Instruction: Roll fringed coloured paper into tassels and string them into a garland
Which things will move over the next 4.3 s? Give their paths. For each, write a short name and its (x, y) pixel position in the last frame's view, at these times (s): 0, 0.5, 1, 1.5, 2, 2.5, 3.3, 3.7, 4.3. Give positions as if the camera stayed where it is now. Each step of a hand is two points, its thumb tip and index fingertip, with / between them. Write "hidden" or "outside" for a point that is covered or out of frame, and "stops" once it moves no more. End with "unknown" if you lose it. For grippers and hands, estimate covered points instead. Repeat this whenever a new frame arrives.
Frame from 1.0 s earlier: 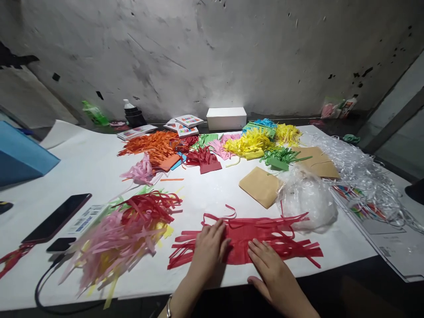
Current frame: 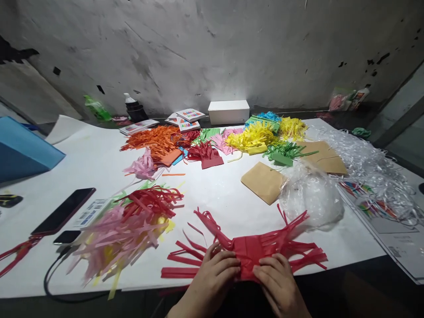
red fringed paper tassel: (246, 254) (239, 248) (240, 246) (244, 254) (242, 260) (240, 257) (245, 269) (244, 276) (246, 271)
left hand: (238, 272)/(244, 274) (227, 238)/(225, 246) (229, 236)/(228, 234) (233, 255)/(239, 255) (233, 264)/(234, 273) (227, 255)/(232, 257) (229, 262)/(230, 268) (236, 276)/(236, 282) (234, 265)/(239, 268)
right hand: (266, 278)/(253, 274) (250, 233)/(251, 239) (254, 255)/(244, 256) (256, 260)/(247, 256) (263, 266)/(250, 262) (256, 253)/(247, 252) (262, 262)/(258, 268) (262, 279)/(255, 279) (261, 272)/(250, 270)

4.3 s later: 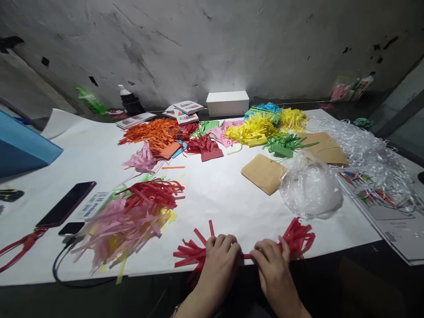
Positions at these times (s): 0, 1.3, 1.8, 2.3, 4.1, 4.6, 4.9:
red fringed paper tassel: (246, 256) hidden hidden (298, 249) hidden hidden hidden

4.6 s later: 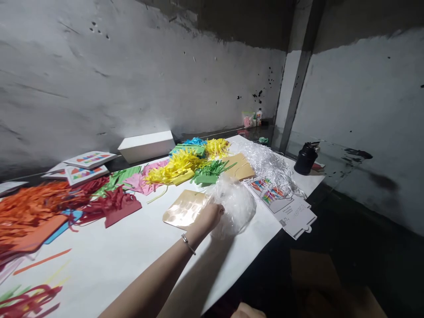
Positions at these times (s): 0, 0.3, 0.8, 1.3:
left hand: (227, 212)/(226, 209) (224, 208)/(223, 209) (179, 307)/(179, 299) outside

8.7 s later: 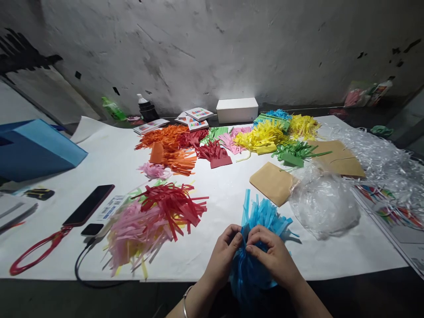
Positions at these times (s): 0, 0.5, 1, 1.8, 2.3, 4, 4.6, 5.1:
stack of blue fringed paper: (255, 243) (255, 244) (255, 245) (255, 245) (255, 243) hidden (194, 142) (197, 150)
blue fringed paper sheet: hidden hidden hidden hidden hidden (279, 216) (274, 227) (267, 242)
left hand: (243, 233)/(243, 235) (242, 233)/(243, 235) (243, 234)/(243, 236) (244, 234)/(244, 236) (250, 244)/(248, 239) unknown
right hand: (247, 244)/(249, 252) (247, 244)/(248, 252) (246, 247)/(248, 253) (246, 246)/(249, 252) (252, 249)/(254, 254) (312, 209)/(307, 211) unknown

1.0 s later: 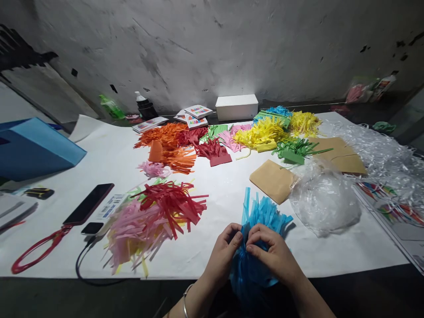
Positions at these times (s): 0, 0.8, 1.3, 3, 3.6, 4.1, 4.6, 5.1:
stack of blue fringed paper: (255, 243) (255, 242) (255, 241) hidden (193, 140) (196, 148) stops
blue fringed paper sheet: hidden hidden hidden (279, 214) (274, 225) (267, 241) (262, 254) (294, 231)
left hand: (242, 232)/(243, 234) (244, 233)/(244, 234) (250, 242)/(248, 237) unknown
right hand: (246, 246)/(248, 252) (246, 244)/(249, 251) (252, 248)/(254, 252) (312, 207)/(308, 209) unknown

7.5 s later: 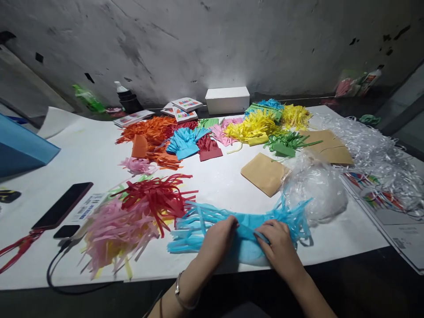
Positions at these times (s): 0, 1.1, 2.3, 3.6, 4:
left hand: (233, 225)/(236, 229) (240, 236)/(243, 234) (235, 220)/(234, 225) (233, 231)/(234, 235) (236, 229)/(239, 231)
right hand: (259, 234)/(256, 235) (255, 234)/(248, 232) (263, 216)/(265, 221) (263, 225)/(262, 228) (261, 221)/(262, 224)

